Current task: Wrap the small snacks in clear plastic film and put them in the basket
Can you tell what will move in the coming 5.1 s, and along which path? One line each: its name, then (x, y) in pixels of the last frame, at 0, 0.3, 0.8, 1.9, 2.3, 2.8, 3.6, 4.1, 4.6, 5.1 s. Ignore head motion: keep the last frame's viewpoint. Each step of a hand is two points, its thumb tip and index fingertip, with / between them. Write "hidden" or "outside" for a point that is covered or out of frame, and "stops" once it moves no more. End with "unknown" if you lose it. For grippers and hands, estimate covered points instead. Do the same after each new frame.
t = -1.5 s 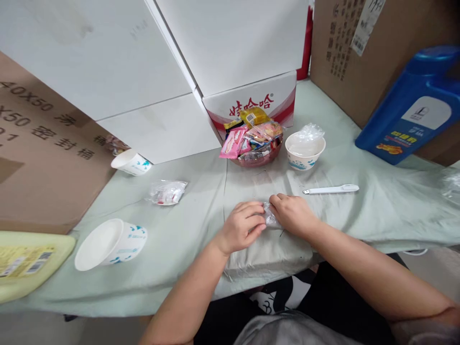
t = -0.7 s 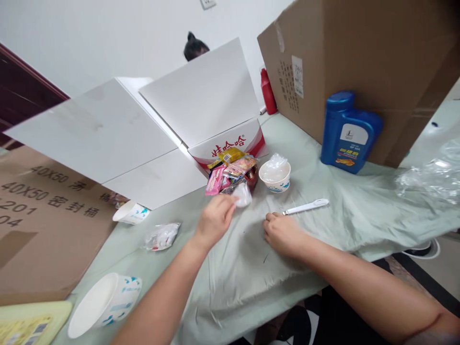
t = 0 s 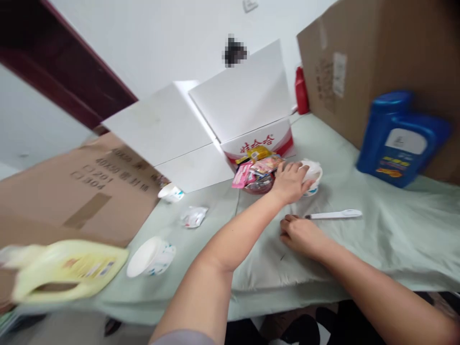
clear plastic film sheet: (193, 217) (193, 217) (233, 212) (266, 225) (254, 219) (252, 221) (257, 251) (263, 252) (254, 250) (254, 249)
small red and white snack packet: (193, 218) (193, 218) (233, 213) (261, 227) (257, 226) (256, 224) (259, 226) (255, 242) (228, 211) (234, 181)
left hand: (312, 181)/(306, 171) (239, 206)/(237, 196) (229, 220)/(230, 207) (258, 238)/(256, 213) (230, 218)/(232, 222) (225, 220)/(224, 216) (246, 245)/(250, 245) (253, 243)/(253, 232) (226, 217)/(226, 207) (244, 159)/(241, 150)
right hand: (283, 235)/(283, 233) (281, 236)/(283, 236) (280, 239)/(281, 236) (292, 214)/(289, 204) (282, 212)/(279, 214) (273, 215)/(272, 213) (268, 229)/(270, 225) (269, 248)/(254, 237) (267, 262)/(259, 227) (266, 261)/(261, 236)

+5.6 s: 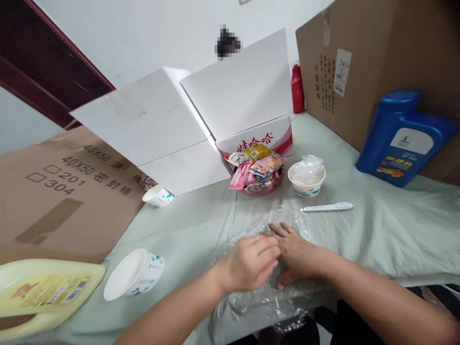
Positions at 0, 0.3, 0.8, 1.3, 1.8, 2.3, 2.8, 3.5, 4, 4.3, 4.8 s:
clear plastic film sheet: (262, 283) (256, 274) (259, 257) (257, 251) (256, 250) (260, 240) (242, 239) (249, 241) stops
left hand: (269, 253)/(278, 250) (235, 250)/(233, 236) (224, 262)/(226, 248) (215, 297)/(220, 300) (215, 263)/(215, 265) (224, 237)/(220, 236) (198, 240)/(193, 238) (212, 263)/(208, 249) (213, 264)/(209, 249) (210, 262)/(208, 248) (250, 272)/(244, 244)
right hand: (279, 289)/(259, 244) (284, 290)/(262, 241) (278, 240)/(277, 214) (294, 297)/(279, 283) (294, 240)/(292, 244) (290, 218)/(286, 208) (281, 220)/(282, 221) (295, 245)/(290, 242) (294, 241)/(287, 237) (295, 241)/(290, 239) (273, 248)/(272, 229)

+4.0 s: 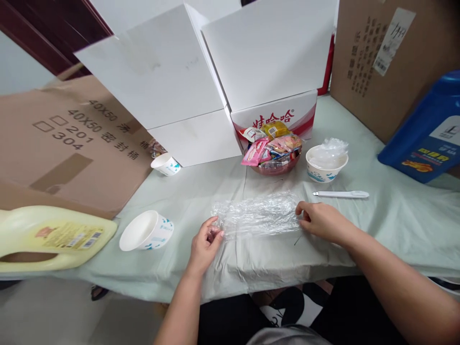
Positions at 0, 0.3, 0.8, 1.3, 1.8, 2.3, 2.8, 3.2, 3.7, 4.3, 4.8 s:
left hand: (221, 231)/(217, 218) (218, 230)/(216, 218) (257, 242)/(253, 217) (228, 249)/(224, 226) (174, 294)/(165, 298) (205, 281)/(198, 276) (196, 293)/(185, 293) (226, 274)/(221, 268) (193, 299)/(186, 297) (224, 283)/(221, 277) (207, 275)/(212, 267)
right hand: (304, 220)/(296, 216) (303, 221)/(298, 218) (283, 224)/(282, 207) (278, 239)/(276, 208) (279, 233)/(276, 205) (281, 234)/(278, 205) (282, 232)/(279, 206) (283, 230)/(279, 206) (283, 231)/(281, 211) (284, 232)/(281, 211) (301, 241)/(293, 233)

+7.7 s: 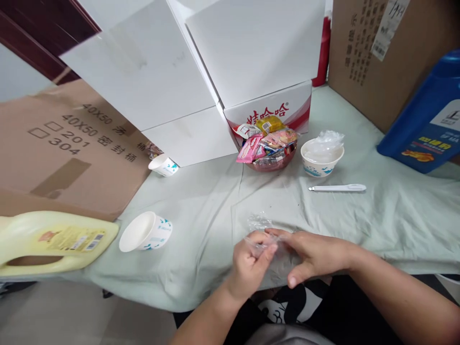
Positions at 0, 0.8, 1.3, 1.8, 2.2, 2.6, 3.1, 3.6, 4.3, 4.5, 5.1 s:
clear plastic film sheet: (269, 244) (266, 235) (265, 234) (270, 236) (274, 235) (272, 229) (273, 236) (317, 140) (321, 127) (322, 123) (325, 111)
white paper bowl with blue print: (321, 158) (321, 158) (321, 158) (321, 158) (321, 158) (321, 158) (321, 158) (321, 158) (318, 159) (318, 165) (334, 131)
left hand: (274, 246)/(275, 248) (262, 222)/(254, 212) (252, 218)/(250, 214) (268, 235)/(272, 230) (261, 243)/(276, 250) (258, 240)/(271, 238) (268, 241)/(276, 241) (263, 238)/(268, 239) stops
right hand: (286, 283)/(264, 235) (285, 253)/(266, 238) (278, 250)/(270, 241) (283, 259)/(282, 258) (279, 231)/(278, 233) (276, 219)/(279, 222) (277, 235)/(272, 229) (319, 155)/(308, 153) (312, 176)/(311, 160) (322, 181)/(319, 162) (345, 137)/(340, 134)

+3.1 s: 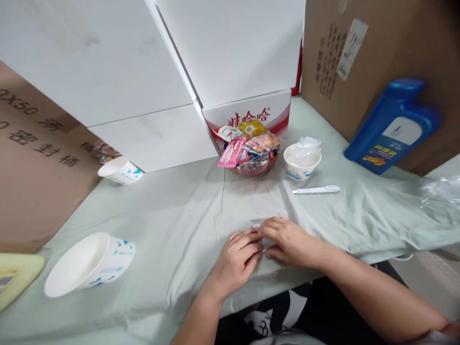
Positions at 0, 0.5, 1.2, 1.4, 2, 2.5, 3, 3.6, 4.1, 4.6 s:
clear plastic film sheet: (263, 245) (300, 146) (303, 134) (304, 131) (308, 119) (308, 119) (308, 119) hidden hidden hidden
white paper bowl with blue print: (302, 163) (302, 163) (299, 163) (300, 169) (311, 138) (307, 127) (307, 127) hidden hidden hidden
red basket of snack packets: (252, 152) (252, 152) (252, 152) (252, 152) (252, 152) (250, 153) (296, 163) (316, 133) (313, 124) (310, 116)
right hand: (266, 243)/(260, 237) (303, 160)/(293, 158) (294, 180)/(292, 164) (304, 185)/(300, 166) (319, 144)/(315, 141) (273, 167)/(272, 159) (315, 180)/(318, 177) (324, 149)/(329, 146) unknown

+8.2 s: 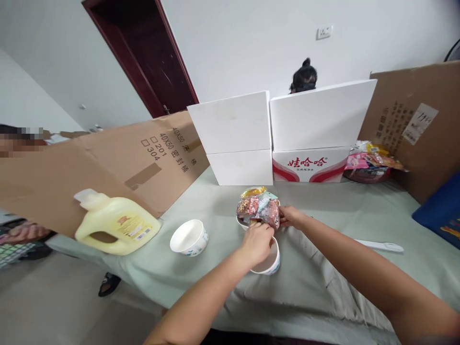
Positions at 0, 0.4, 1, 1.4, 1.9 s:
white paper bowl with blue print: (266, 257) (289, 257) stops
white square plastic container: (253, 220) (252, 222) (242, 192) (239, 187) (271, 180)
bunch of assorted small snacks: (259, 207) (254, 207) (229, 205) (232, 208) (236, 211)
left hand: (269, 239)/(272, 239) (279, 236)/(276, 228) (241, 217)/(213, 199) (243, 220)/(226, 202) (232, 219)/(225, 211)
right hand: (273, 203)/(274, 213) (268, 202)/(269, 203) (245, 197)/(247, 195) (248, 194)/(245, 193) (278, 183)/(281, 182)

